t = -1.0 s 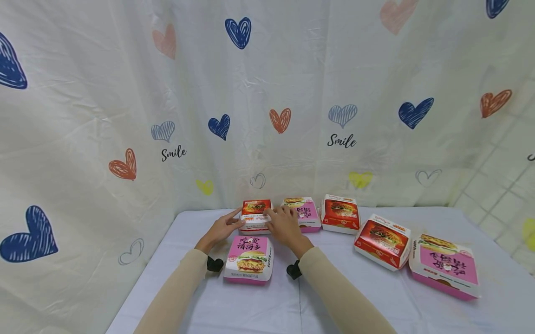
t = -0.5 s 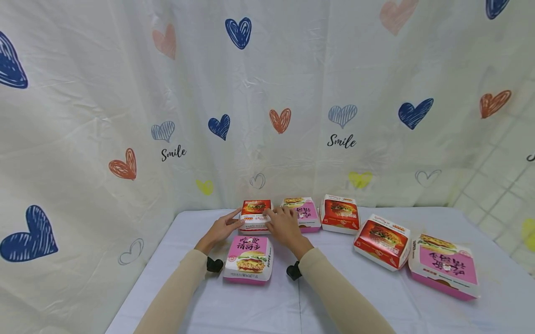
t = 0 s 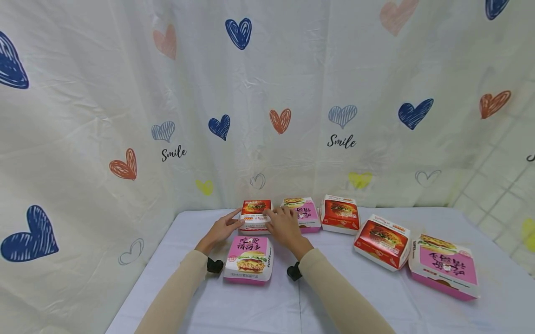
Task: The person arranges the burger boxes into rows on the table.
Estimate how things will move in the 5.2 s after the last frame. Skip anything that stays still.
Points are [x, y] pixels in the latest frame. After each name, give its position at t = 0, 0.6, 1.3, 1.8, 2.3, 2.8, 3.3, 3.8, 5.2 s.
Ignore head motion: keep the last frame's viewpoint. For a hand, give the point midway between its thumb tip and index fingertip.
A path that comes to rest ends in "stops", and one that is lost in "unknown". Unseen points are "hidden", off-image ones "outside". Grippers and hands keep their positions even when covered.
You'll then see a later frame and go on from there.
red and white burger box: [340, 213] [340, 213] [340, 213] [340, 213] [343, 212] [344, 211] [348, 211] [351, 211] [352, 211]
left hand: [250, 214] [243, 214] [266, 193] [303, 203] [302, 215] [301, 218] [306, 219] [305, 218] [309, 220]
right hand: [271, 220] [276, 218] [312, 217] [317, 221] [320, 222] [322, 223] [327, 220] [327, 221] [325, 209]

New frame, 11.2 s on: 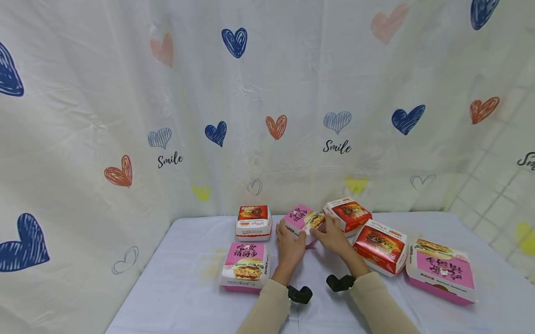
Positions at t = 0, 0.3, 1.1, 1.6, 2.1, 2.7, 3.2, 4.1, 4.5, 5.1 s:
left hand: [299, 225] [299, 225] [302, 225] [301, 226] [300, 225] [301, 225] [300, 225] [317, 214] [347, 234] [363, 254]
right hand: [327, 222] [327, 225] [328, 226] [327, 226] [327, 227] [327, 226] [328, 227] [340, 209] [373, 220] [391, 233]

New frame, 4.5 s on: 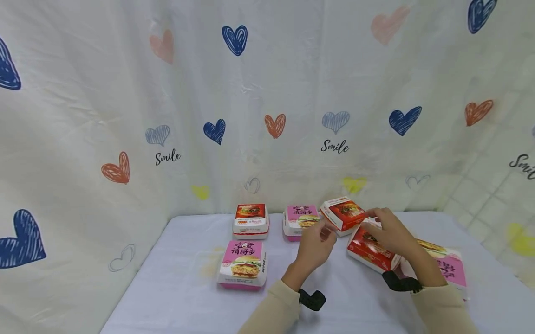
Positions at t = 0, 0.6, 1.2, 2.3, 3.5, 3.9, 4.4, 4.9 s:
red and white burger box: [374, 248] [372, 247] [362, 257] [328, 262] [317, 265] stops
left hand: [344, 233] [359, 253] [357, 249] [327, 257] [317, 260] [312, 258] [309, 258] [307, 256]
right hand: [370, 220] [386, 232] [370, 240] [339, 246] [333, 250] [333, 253] stops

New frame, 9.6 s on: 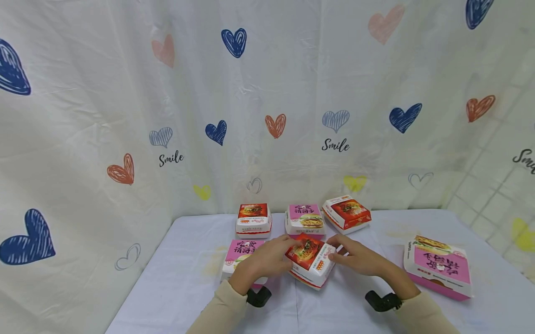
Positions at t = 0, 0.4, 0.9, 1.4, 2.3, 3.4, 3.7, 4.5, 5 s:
left hand: [304, 256] [301, 255] [299, 252] [301, 251] [311, 256] [311, 257] [311, 257] [311, 253] [324, 244]
right hand: [334, 252] [335, 253] [335, 254] [335, 255] [330, 251] [330, 254] [330, 254] [333, 248] [352, 223]

